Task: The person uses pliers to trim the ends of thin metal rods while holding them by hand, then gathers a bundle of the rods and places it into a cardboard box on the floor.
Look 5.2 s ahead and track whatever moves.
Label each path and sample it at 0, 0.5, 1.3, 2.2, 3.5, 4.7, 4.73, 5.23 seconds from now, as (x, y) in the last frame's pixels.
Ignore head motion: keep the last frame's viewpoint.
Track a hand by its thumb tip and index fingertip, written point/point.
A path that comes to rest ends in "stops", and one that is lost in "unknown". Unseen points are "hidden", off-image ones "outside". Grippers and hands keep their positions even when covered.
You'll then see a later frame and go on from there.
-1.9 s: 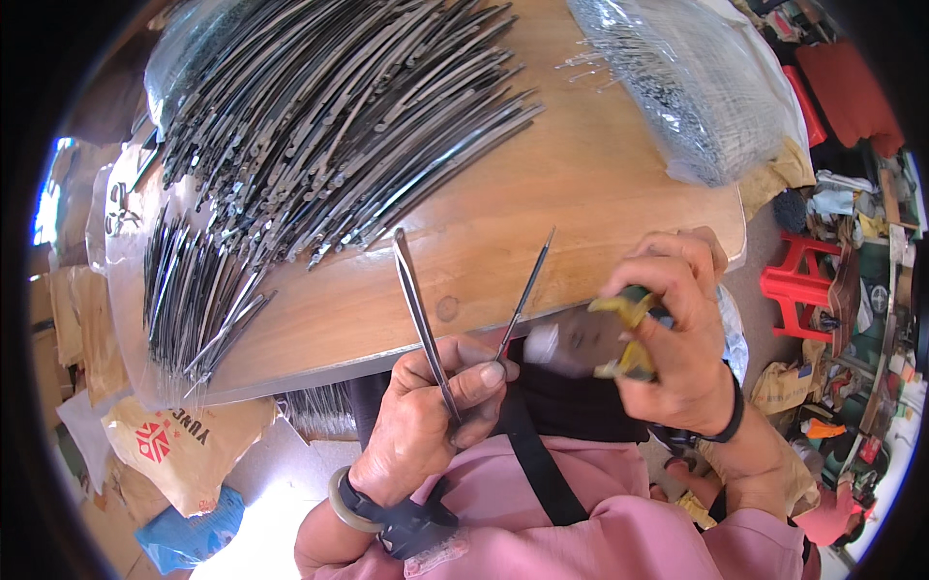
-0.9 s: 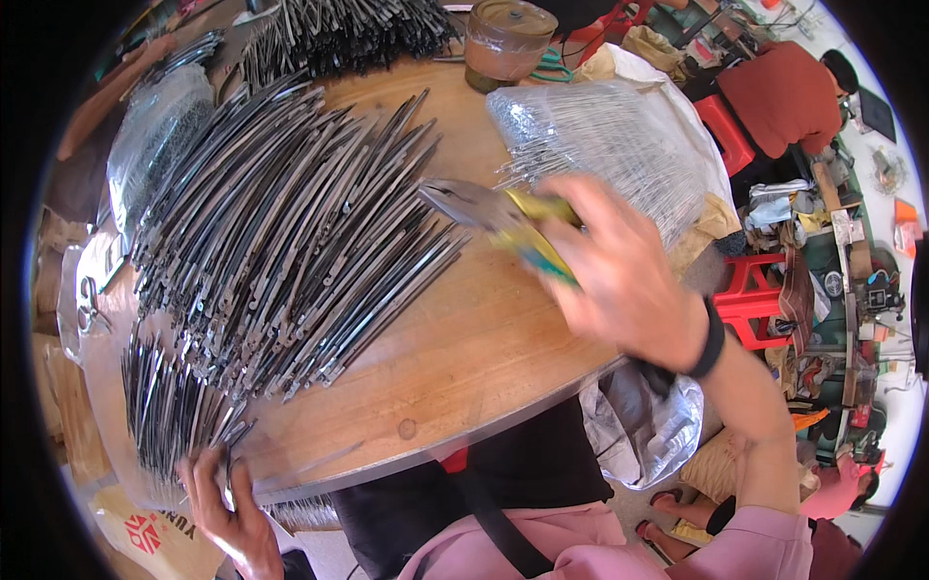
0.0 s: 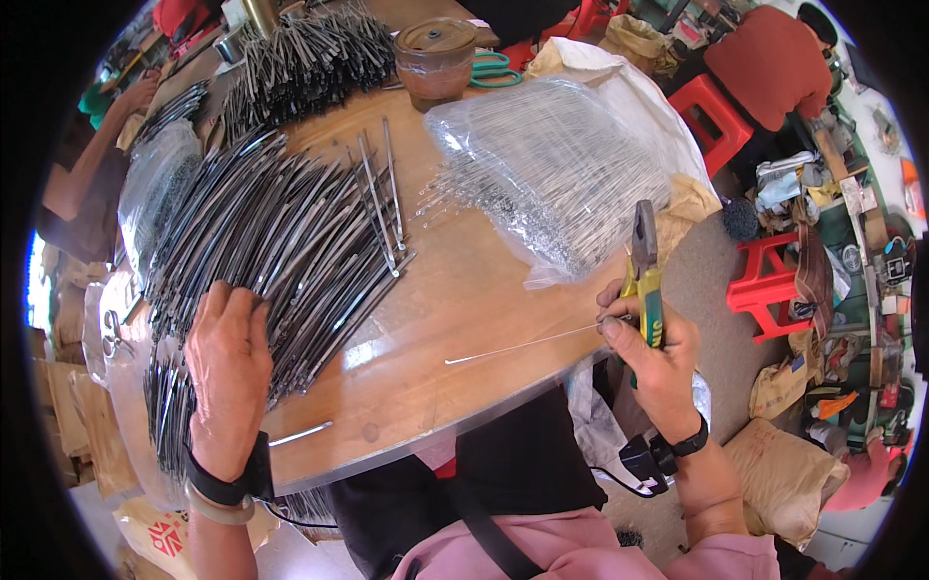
yellow-green pliers: (646, 275) (625, 301) (613, 299) (637, 323) (459, 428) (480, 462) (472, 467) (383, 465)
hinged metal rod: hidden (289, 265) (350, 415) (360, 415) (431, 449) (475, 471) (455, 477) (327, 455)
thin wire: (525, 344) (530, 404) (508, 427) (508, 436) hidden hidden hidden hidden
left hand: (253, 306)/(248, 311) (236, 323)/(235, 320) (363, 463)/(353, 401) (438, 480)/(435, 468) (430, 504)/(439, 487) (417, 469)/(423, 471) (409, 473)/(414, 476) (326, 469)/(328, 470)
right hand: (613, 327)/(613, 313) (619, 343)/(609, 335) (605, 356)/(594, 344) (599, 395)/(595, 372) (522, 450)/(502, 426) (509, 503)/(496, 467) (505, 503)/(490, 468) (434, 494)/(418, 460)

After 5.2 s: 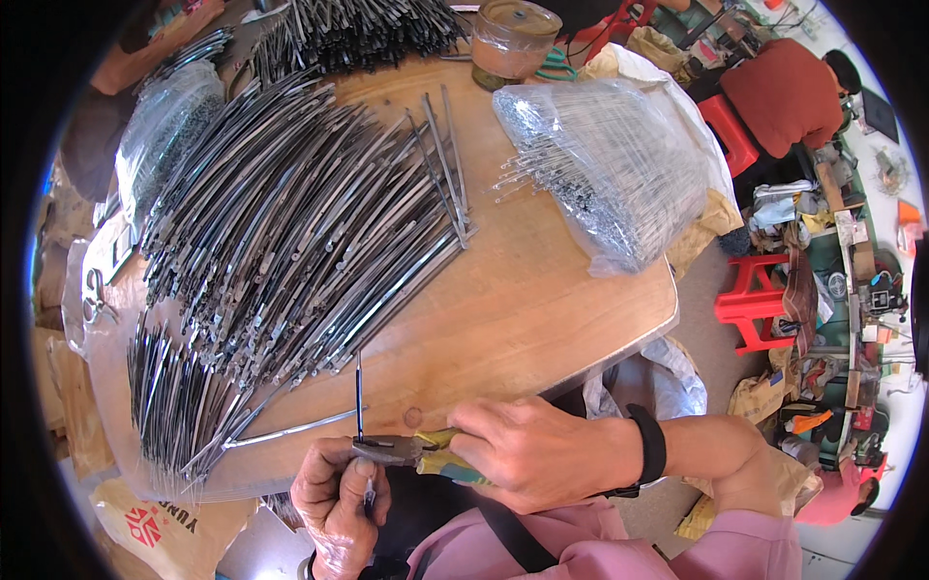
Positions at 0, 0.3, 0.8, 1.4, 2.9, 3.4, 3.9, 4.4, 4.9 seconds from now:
yellow-green pliers: (424, 452) (453, 353) (487, 335) (667, 194) (515, 403) (501, 423) (576, 388) (525, 440) (503, 220)
hinged metal rod: (363, 442) (262, 476) hidden hidden hidden hidden hidden hidden hidden
hinged metal rod: hidden hidden hidden (410, 230) (389, 432) (415, 470) (452, 413) (545, 467) (265, 457)
thin wire: hidden hidden hidden hidden (504, 452) (460, 501) hidden hidden hidden
left hand: (362, 459)/(363, 460) (243, 457)/(249, 457) (382, 344)/(382, 330) (393, 259)/(388, 256) (475, 489)/(479, 487) (449, 490)/(470, 456) (474, 459)/(485, 455) (454, 448)/(464, 444) (219, 463)/(210, 452)
right hand: (480, 482)/(465, 446) (496, 375)/(478, 337) (560, 323)/(574, 306) (650, 232)/(678, 210) (566, 426)/(559, 402) (573, 447)/(551, 416) (566, 424)/(581, 402) (551, 476)/(544, 445) (545, 267)/(539, 243)

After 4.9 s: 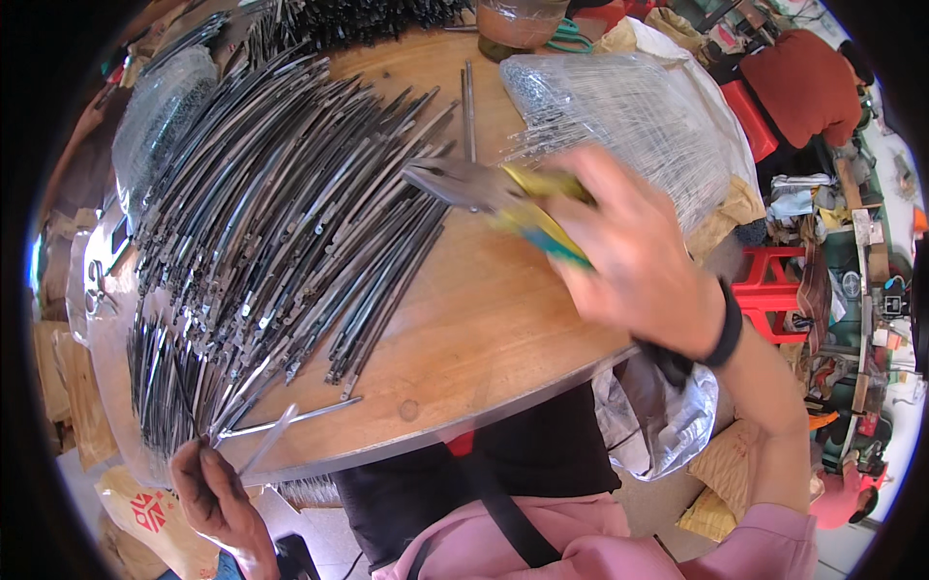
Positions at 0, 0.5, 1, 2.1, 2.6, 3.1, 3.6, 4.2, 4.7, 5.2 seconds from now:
yellow-green pliers: (505, 200) (827, 160) (719, 296) (648, 301) (622, 293) (669, 281) (589, 347) (587, 341) (509, 425) (501, 415)
hinged metal rod: (469, 116) (469, 116) (481, 145) (382, 335) (364, 360) (312, 422) (389, 384) (386, 399) (413, 413) (370, 441)
thin wire: hidden (694, 210) (590, 318) (534, 481) (490, 470) (530, 418) (514, 439) (515, 437) (483, 469) (447, 505)
left hand: (216, 454)/(207, 442) (426, 291)/(421, 276) (439, 198)/(424, 202) (340, 422)/(340, 422) (372, 480)/(376, 402) (438, 473)/(431, 455) (466, 477)/(467, 464) (454, 485)/(457, 476) (453, 495)/(458, 492) (433, 490)/(454, 456)
right hand: (552, 252)/(545, 226) (691, 254)/(715, 215) (667, 339)/(672, 326) (659, 378)/(641, 378) (618, 384)/(614, 373) (644, 368)/(634, 348) (565, 413)/(563, 400) (563, 411)/(563, 394) (558, 444)/(549, 425) (554, 439)/(540, 422)

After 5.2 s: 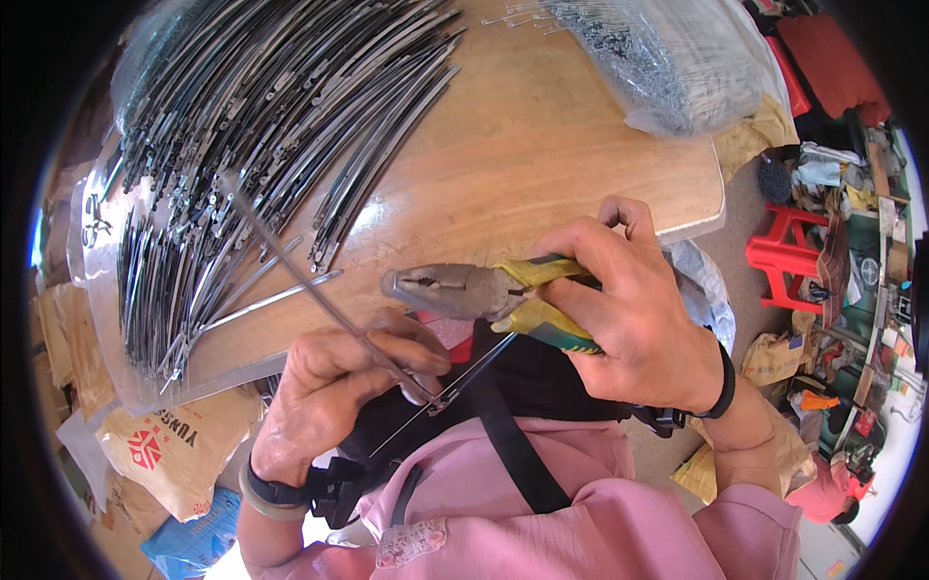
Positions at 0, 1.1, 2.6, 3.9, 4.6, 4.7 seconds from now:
yellow-green pliers: (501, 294) (517, 342) (806, 145) (686, 175) (481, 280) (477, 282)
hinged metal rod: (337, 312) (539, 374) hidden hidden hidden hidden
hinged metal rod: hidden hidden (345, 138) (316, 286) (393, 246) (383, 248)
thin wire: hidden hidden (717, 142) (531, 305) (478, 343) (474, 344)
left hand: (414, 388)/(442, 345) (423, 349)/(429, 341) (307, 242)/(307, 235) (441, 361)/(443, 344) (454, 390)/(461, 377) (452, 387)/(459, 366)
right hand: (564, 331)/(548, 305) (547, 391)/(536, 345) (773, 161)/(773, 147) (623, 267)/(620, 241) (561, 326)/(539, 279) (560, 324)/(534, 279)

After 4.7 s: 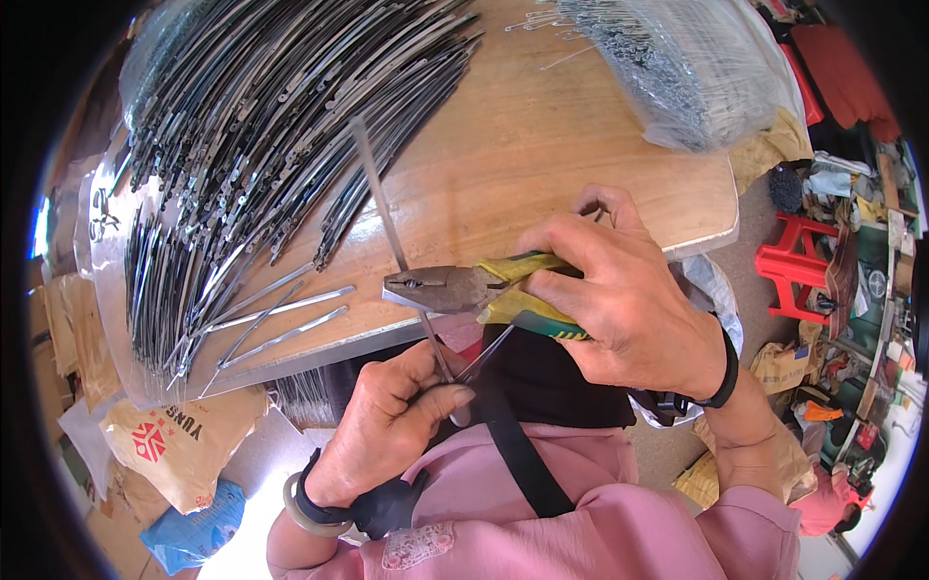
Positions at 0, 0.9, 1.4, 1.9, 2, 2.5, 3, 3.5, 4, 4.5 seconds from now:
yellow-green pliers: (491, 291) (571, 292) (537, 354) (542, 338) (546, 336) (592, 300) (572, 234) (565, 234) (560, 233) (609, 308)
hinged metal rod: (398, 254) (365, 317) (490, 427) (345, 307) (347, 302) (413, 298) (415, 318) (440, 323) (471, 327) (504, 354)
left hand: (463, 394)/(470, 373) (447, 364)/(456, 359) (436, 351)/(438, 354) (425, 349)/(447, 354) (424, 346)/(445, 352) (462, 354)/(475, 361) (476, 371)/(492, 375) (482, 365)/(496, 367) (489, 365)/(498, 365) (474, 373)/(478, 368)
right hand: (572, 335)/(548, 290) (560, 353)/(573, 322) (551, 412)/(548, 363) (534, 405)/(539, 354) (536, 405)/(542, 355) (567, 383)/(560, 337) (545, 300)/(532, 287) (536, 295)/(524, 283) (533, 301)/(522, 290) (569, 388)/(580, 364)

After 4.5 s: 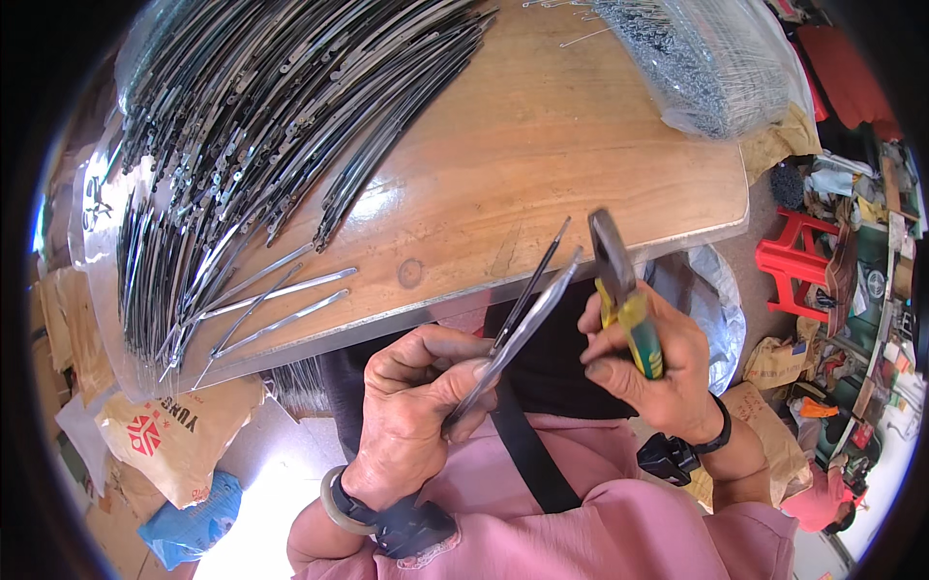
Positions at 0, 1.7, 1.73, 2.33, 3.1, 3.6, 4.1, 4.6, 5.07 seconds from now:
yellow-green pliers: (624, 294) (490, 199) (505, 188) (527, 195) (767, 88) (594, 35) (858, 199) (747, 246) (732, 209)
hinged metal rod: (515, 341) (123, 304) (123, 304) hidden hidden hidden hidden hidden hidden
hinged metal rod: hidden hidden hidden hidden hidden hidden (371, 125) (485, 214) (401, 265)
left hand: (484, 361)/(487, 356) (156, 349)/(142, 320) (152, 346)/(133, 309) (213, 339)/(204, 295) (267, 313)/(243, 274) (332, 183)/(315, 180) (335, 205)/(337, 167) (486, 282)/(488, 241) (458, 392)/(459, 291)
right hand: (583, 378)/(593, 352) (483, 285)/(500, 237) (495, 264)/(516, 219) (534, 244)/(543, 202) (678, 165)/(685, 149) (641, 52)/(620, 21) (843, 143)/(841, 101) (766, 258)/(757, 246) (730, 273)/(714, 257)

